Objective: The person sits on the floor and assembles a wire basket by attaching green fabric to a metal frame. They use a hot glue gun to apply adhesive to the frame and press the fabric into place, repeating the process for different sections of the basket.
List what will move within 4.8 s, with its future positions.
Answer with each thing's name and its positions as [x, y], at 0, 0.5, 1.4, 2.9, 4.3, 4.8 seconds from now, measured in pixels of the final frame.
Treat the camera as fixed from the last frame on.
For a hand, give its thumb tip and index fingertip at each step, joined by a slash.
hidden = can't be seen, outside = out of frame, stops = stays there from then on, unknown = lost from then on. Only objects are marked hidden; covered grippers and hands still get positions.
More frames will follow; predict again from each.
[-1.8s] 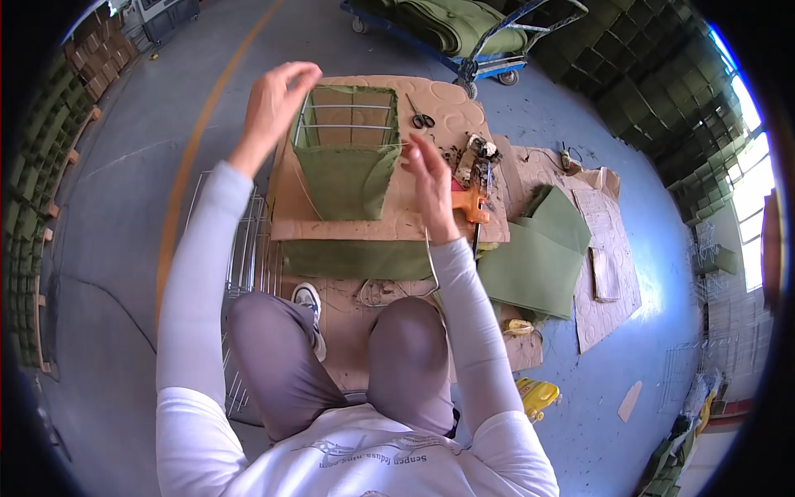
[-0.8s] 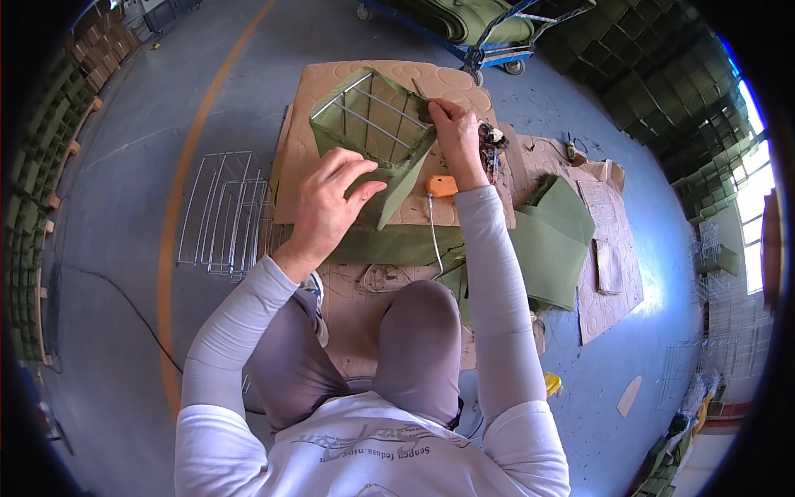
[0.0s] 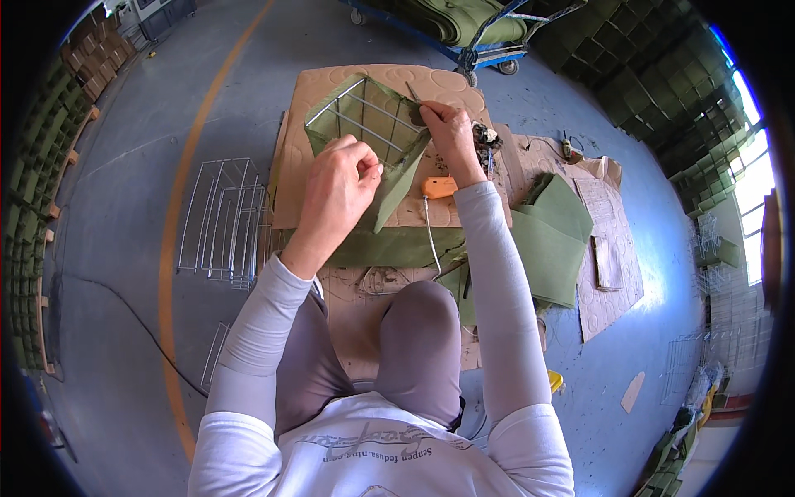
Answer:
wire basket with green fabric cover: [369, 140] [381, 142] [348, 141] [377, 140] [369, 146] [369, 138]
left hand: [377, 169]/[369, 169] [377, 166]/[371, 163] [319, 124]/[310, 123] [379, 166]/[365, 159] [374, 150]/[371, 140] [381, 154]/[376, 149]
right hand: [422, 108]/[420, 104] [416, 199]/[418, 190] [536, 415]/[523, 411] [403, 203]/[401, 186] [396, 175]/[396, 164] [395, 176]/[396, 167]

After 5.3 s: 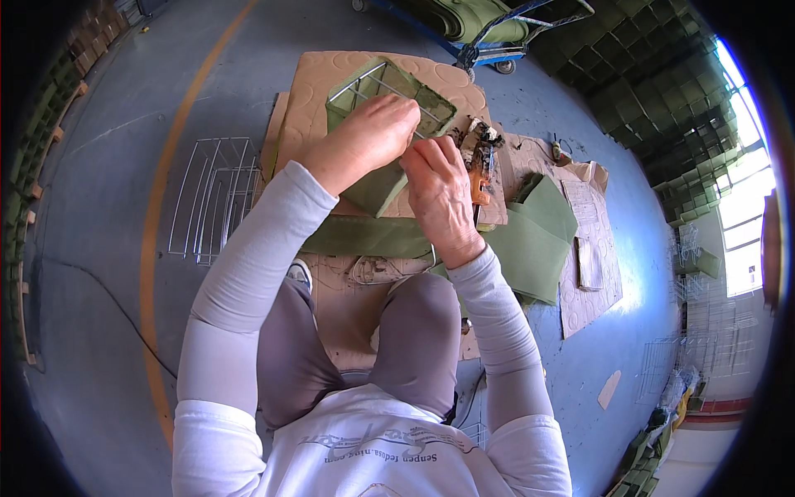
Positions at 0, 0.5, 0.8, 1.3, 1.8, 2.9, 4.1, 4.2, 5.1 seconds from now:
left hand: [407, 131]/[408, 128] [385, 170]/[399, 153] [393, 157]/[396, 152] [395, 157]/[393, 151] [403, 159]/[401, 153] [413, 154]/[411, 146] [413, 147]/[410, 145] [410, 146]/[410, 143] [396, 143]/[398, 135]
right hand: [411, 170]/[406, 160] [413, 160]/[411, 154] [414, 162]/[414, 156] [412, 172]/[411, 157] [436, 177]/[435, 156] [424, 173]/[425, 163] [431, 165]/[434, 152] [431, 162]/[435, 146] [431, 159]/[428, 151]

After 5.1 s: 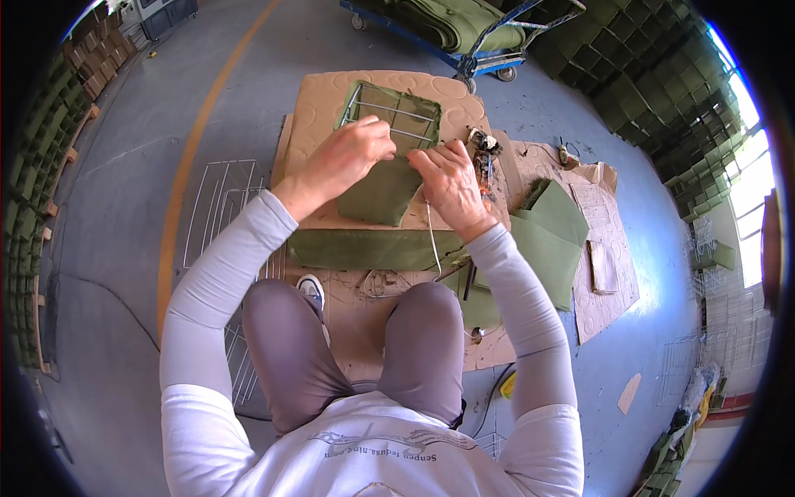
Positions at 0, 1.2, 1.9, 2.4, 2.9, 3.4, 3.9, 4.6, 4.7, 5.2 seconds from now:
left hand: [386, 157]/[387, 151] [370, 157]/[369, 148] [362, 159]/[370, 143] [375, 146]/[373, 140] [394, 159]/[397, 149] [396, 152]/[399, 141] [416, 157]/[412, 151] [404, 156]/[406, 152] stops
right hand: [421, 171]/[416, 163] [402, 164]/[393, 153] [397, 162]/[391, 145] [395, 139]/[390, 135] [426, 163]/[413, 149] [449, 147]/[443, 134] [431, 159]/[429, 153] [428, 153]/[428, 147] [427, 150]/[430, 143] [444, 133]/[449, 150]

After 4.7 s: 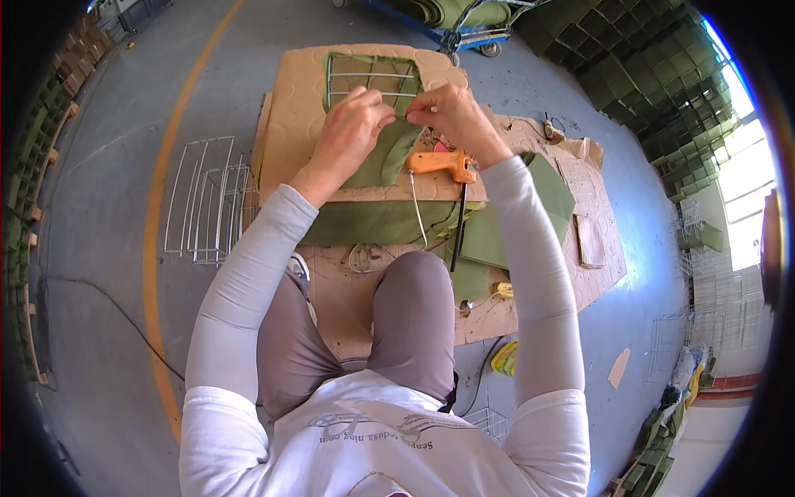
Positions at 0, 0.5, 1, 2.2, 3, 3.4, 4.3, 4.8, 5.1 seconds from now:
wire basket with green fabric cover: [370, 118] [375, 113] [375, 112] [374, 123] [374, 181] [339, 140] [336, 133] [337, 132] [332, 127]
orange hot glue gun: [452, 163] [452, 163] [452, 163] [452, 163] [452, 163] [452, 163] [451, 158] [463, 171] [496, 180]
left hand: [387, 119]/[389, 116] [389, 122]/[388, 117] [392, 127]/[392, 123] [360, 71]/[358, 66] [376, 103]/[380, 100] [339, 127]/[339, 118] [334, 139]/[326, 129] stops
right hand: [411, 116]/[413, 110] [428, 100]/[433, 118] [429, 89]/[438, 104] [424, 103]/[436, 120] [431, 154]/[434, 160] [397, 122]/[404, 110] [442, 138]/[434, 149] [447, 160]/[445, 157] [475, 185]/[478, 170]

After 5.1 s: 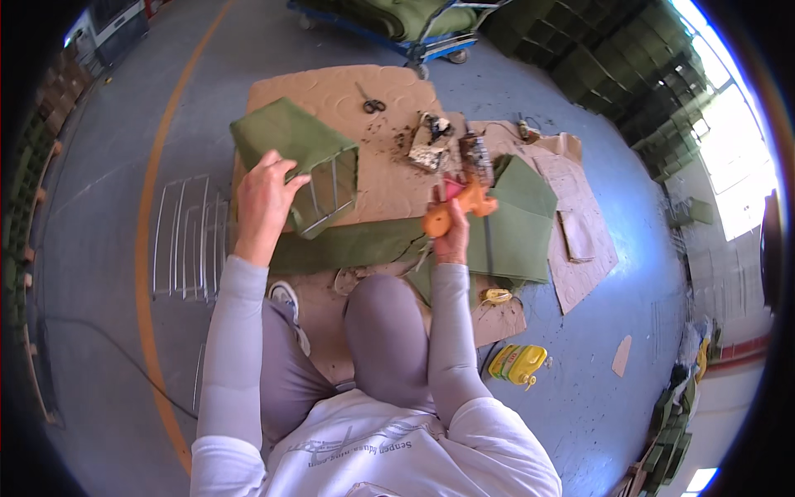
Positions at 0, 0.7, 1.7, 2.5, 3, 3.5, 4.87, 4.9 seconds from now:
orange hot glue gun: [470, 194] [421, 239] [422, 223] [425, 220] [427, 220] [430, 220] [424, 225] [424, 225]
left hand: [305, 175]/[292, 164] [320, 172]/[308, 178] [355, 170]/[349, 171] [356, 167]/[352, 171] [358, 167]/[355, 172] [357, 167]/[355, 170] stops
right hand: [450, 201]/[452, 185] [409, 271]/[403, 246] [403, 254]/[407, 245] [403, 245]/[413, 240] [418, 253]/[405, 242] [416, 254]/[408, 240] [407, 251]/[412, 245] [407, 251]/[412, 245]

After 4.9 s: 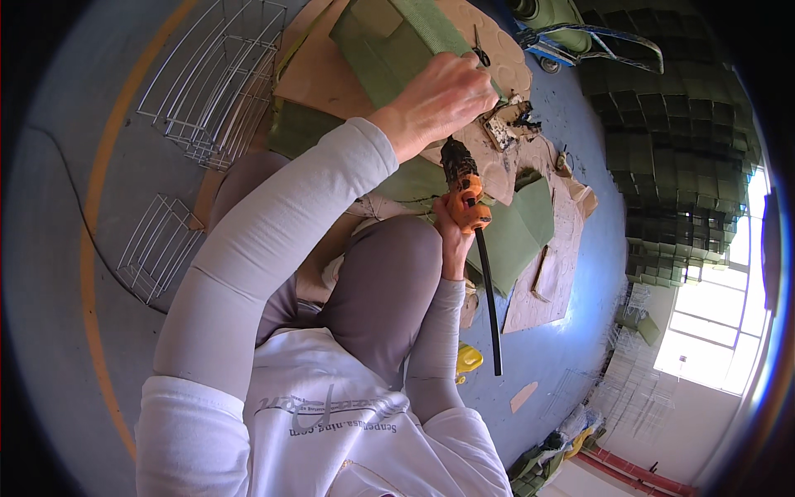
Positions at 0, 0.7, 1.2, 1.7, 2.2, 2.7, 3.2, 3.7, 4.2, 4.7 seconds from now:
left hand: [474, 102]/[472, 99] [466, 90]/[465, 85] [459, 88]/[463, 76] [454, 81]/[437, 77] [450, 80]/[436, 76] [452, 80]/[439, 73] [452, 78]/[435, 71] [454, 77]/[433, 72] [453, 73]/[432, 68] [451, 71]/[433, 65]

